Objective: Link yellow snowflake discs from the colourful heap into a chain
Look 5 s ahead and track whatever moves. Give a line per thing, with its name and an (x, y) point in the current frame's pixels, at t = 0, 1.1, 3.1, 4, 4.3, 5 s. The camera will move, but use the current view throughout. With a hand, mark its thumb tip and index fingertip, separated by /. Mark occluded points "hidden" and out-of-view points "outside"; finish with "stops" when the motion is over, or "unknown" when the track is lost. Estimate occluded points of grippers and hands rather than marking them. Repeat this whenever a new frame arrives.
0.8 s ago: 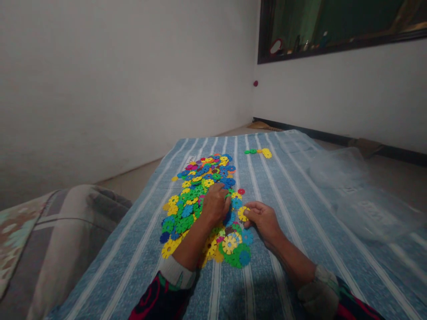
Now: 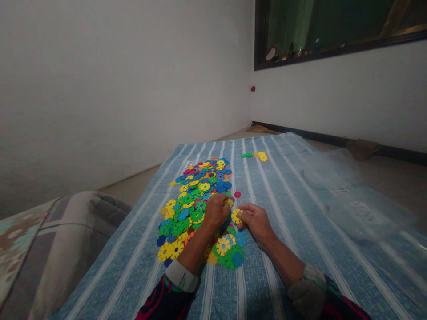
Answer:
yellow snowflake disc: (237, 216) (238, 216) (244, 215) (245, 216) (245, 214) (244, 213)
yellow snowflake disc: (230, 203) (237, 212) hidden hidden hidden hidden
yellow snowflake disc: hidden hidden hidden (231, 223) (240, 212) (240, 212)
left hand: (226, 204)/(231, 202) (236, 212)/(238, 214) unknown

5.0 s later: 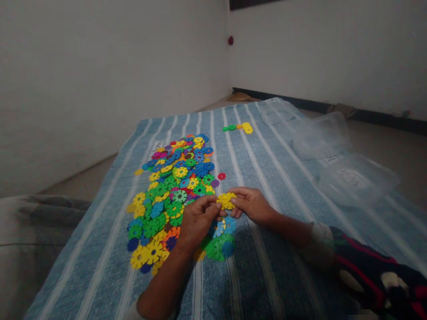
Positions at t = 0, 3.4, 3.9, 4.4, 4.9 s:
yellow snowflake disc: (228, 201) (242, 130) (242, 130) (246, 133) (247, 134)
right hand: (228, 202)/(224, 196) (242, 132)/(246, 130) (240, 133)/(247, 129) (243, 135)/(250, 134) (239, 175)/(240, 173)

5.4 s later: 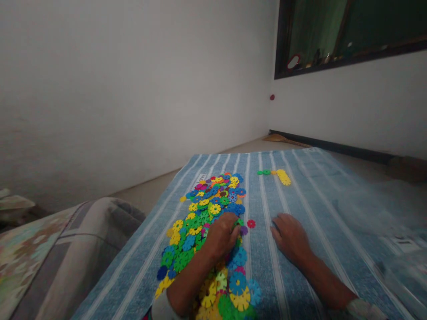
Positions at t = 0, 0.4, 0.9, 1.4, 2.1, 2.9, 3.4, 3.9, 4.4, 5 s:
left hand: (237, 228)/(240, 227) (241, 232)/(242, 219) (232, 225)/(231, 228) (242, 231)/(243, 229) (239, 201)/(238, 203) (231, 196)/(229, 198) (230, 189)/(229, 191) (232, 195)/(234, 196) (230, 196)/(235, 196) (230, 199)/(233, 199)

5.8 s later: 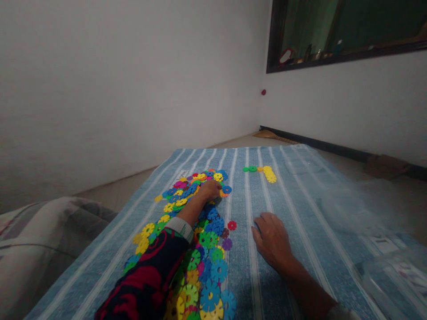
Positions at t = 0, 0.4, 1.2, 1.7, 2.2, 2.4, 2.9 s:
small amber snowflake disc: (222, 194) (222, 194) (254, 169) (257, 168) (260, 167) (260, 168) (260, 171)
left hand: (215, 196)/(221, 192) (216, 197)/(218, 193) (250, 172)/(251, 171) (257, 168)/(259, 169) (256, 167)/(257, 167) (255, 170)/(255, 170) (255, 172)/(254, 172)

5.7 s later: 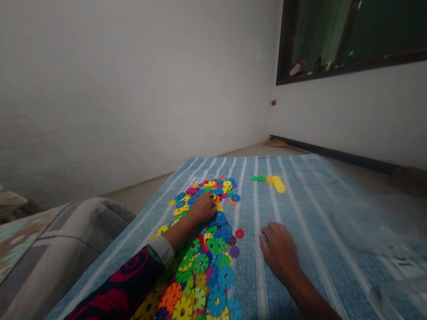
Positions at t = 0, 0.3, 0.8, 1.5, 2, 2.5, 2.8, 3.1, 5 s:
small amber snowflake disc: (217, 199) (218, 199) (218, 199) (263, 179) (267, 180) (268, 180) hidden hidden (270, 180)
left hand: (215, 207)/(214, 210) (217, 207)/(215, 209) (213, 204)/(214, 207) (261, 179)/(263, 180) (264, 178)/(266, 178) (265, 180)/(266, 179) (263, 181)/(266, 180) (262, 180)/(266, 180) (218, 201)/(220, 201)

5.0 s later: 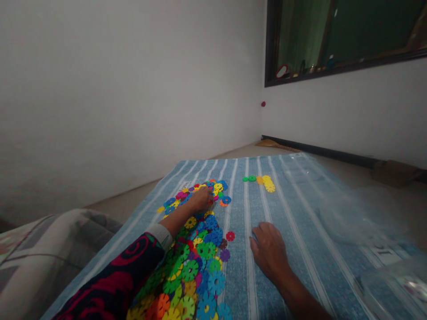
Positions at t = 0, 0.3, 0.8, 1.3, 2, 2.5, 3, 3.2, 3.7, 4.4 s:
green snowflake disc: hidden hidden hidden (218, 192) hidden hidden (255, 178) stops
left hand: (209, 205)/(211, 205) (208, 206)/(214, 202) (211, 205)/(211, 206) (217, 193)/(217, 199) unknown

